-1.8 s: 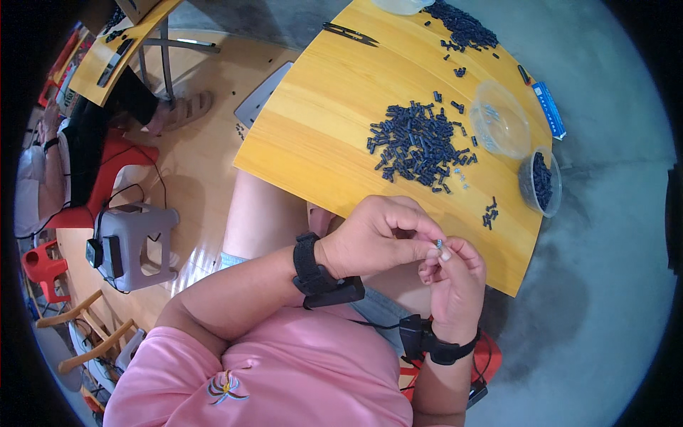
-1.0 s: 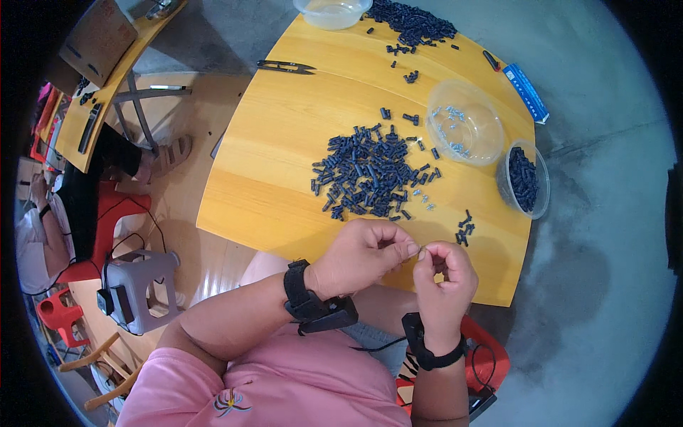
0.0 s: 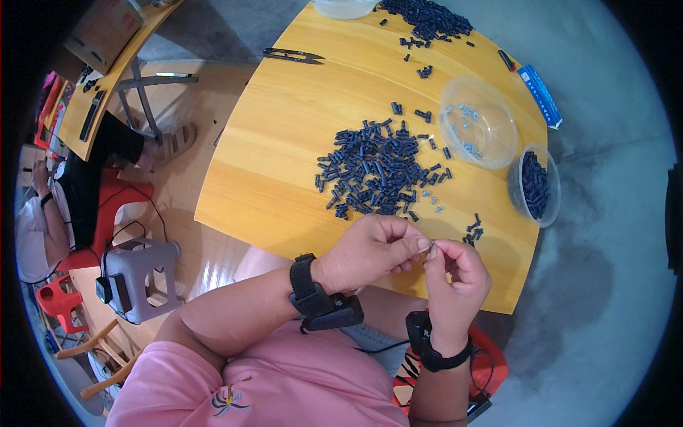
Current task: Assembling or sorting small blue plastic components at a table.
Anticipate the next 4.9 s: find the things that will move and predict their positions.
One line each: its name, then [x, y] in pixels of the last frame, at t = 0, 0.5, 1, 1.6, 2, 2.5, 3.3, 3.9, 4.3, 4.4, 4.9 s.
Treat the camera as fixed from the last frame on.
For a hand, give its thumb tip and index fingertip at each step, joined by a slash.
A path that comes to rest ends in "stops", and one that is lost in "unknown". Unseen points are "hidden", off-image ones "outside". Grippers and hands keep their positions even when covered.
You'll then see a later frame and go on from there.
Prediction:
small silver metal spring cluster: [431, 244] [425, 255] [423, 259] [424, 268] stops
left hand: [426, 240]/[426, 252] [420, 266]/[434, 246] [415, 263]/[420, 250] [415, 272]/[421, 260] [415, 275]/[422, 263] [411, 281]/[420, 267] [410, 277]/[418, 265] [411, 274]/[423, 264] [409, 275]/[419, 274] stops
right hand: [433, 252]/[437, 245] [429, 260]/[433, 254] [428, 264]/[432, 258] [428, 272]/[433, 270] stops

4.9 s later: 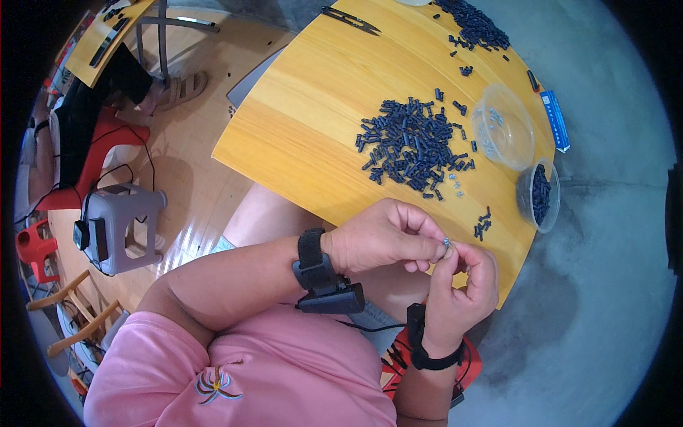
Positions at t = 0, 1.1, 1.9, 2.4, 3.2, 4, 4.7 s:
left hand: [440, 249]/[444, 247] [441, 253]/[441, 245] [442, 253]/[441, 246] [440, 251]/[440, 249] [445, 249]/[454, 235] [440, 248]/[447, 243] [438, 252]/[450, 240]

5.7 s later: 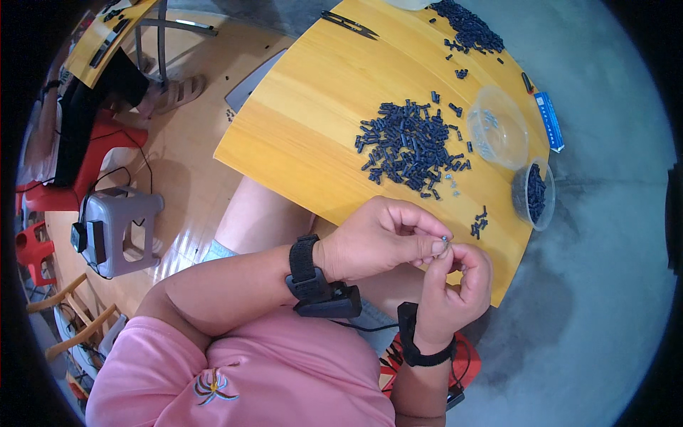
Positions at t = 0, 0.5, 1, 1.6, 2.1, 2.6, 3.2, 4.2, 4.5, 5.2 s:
small silver metal spring cluster: [445, 239] [444, 241] [444, 241] [438, 233] [447, 227] [454, 207] [450, 204] [454, 205] stops
small dark blue plastic piece: hidden hidden hidden hidden hidden hidden hidden [314, 176] [303, 167] hidden
left hand: [438, 245]/[449, 234] [440, 248]/[448, 243] [440, 247]/[447, 242] [431, 228]/[437, 236] [442, 223]/[439, 234] [437, 175]/[436, 176] [394, 123]/[399, 121] [334, 110]/[328, 76] [294, 83]/[311, 70] [381, 115]/[368, 80]
right hand: [445, 251]/[452, 251] [446, 251]/[456, 251] [451, 246]/[454, 237] [444, 239]/[447, 231] [446, 231]/[447, 229] [451, 211]/[453, 211] [459, 211]/[460, 208] [410, 209]/[413, 194] [314, 194]/[313, 177] [356, 160]/[356, 148]

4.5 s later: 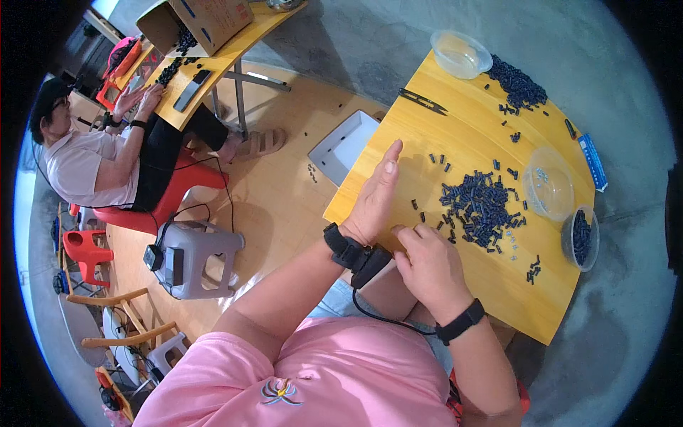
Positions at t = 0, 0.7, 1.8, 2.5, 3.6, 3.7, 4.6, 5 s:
small silver metal spring cluster: [513, 257] [513, 257] [514, 256] [508, 230] [513, 255] [513, 256] [500, 268] [503, 263]
left hand: [390, 163]/[397, 146] [454, 184]/[441, 152] [469, 242]/[463, 171] [473, 250]/[481, 187] [487, 247]/[492, 216] [490, 251]/[495, 226] [493, 259]/[496, 266] [495, 259]/[499, 265]
right hand: [403, 250]/[403, 236] [435, 222]/[435, 212] [513, 262]/[517, 255] [512, 238]/[513, 233] [509, 260]/[514, 256] [509, 261]/[514, 257] [501, 274]/[505, 267] [504, 272]/[509, 264]

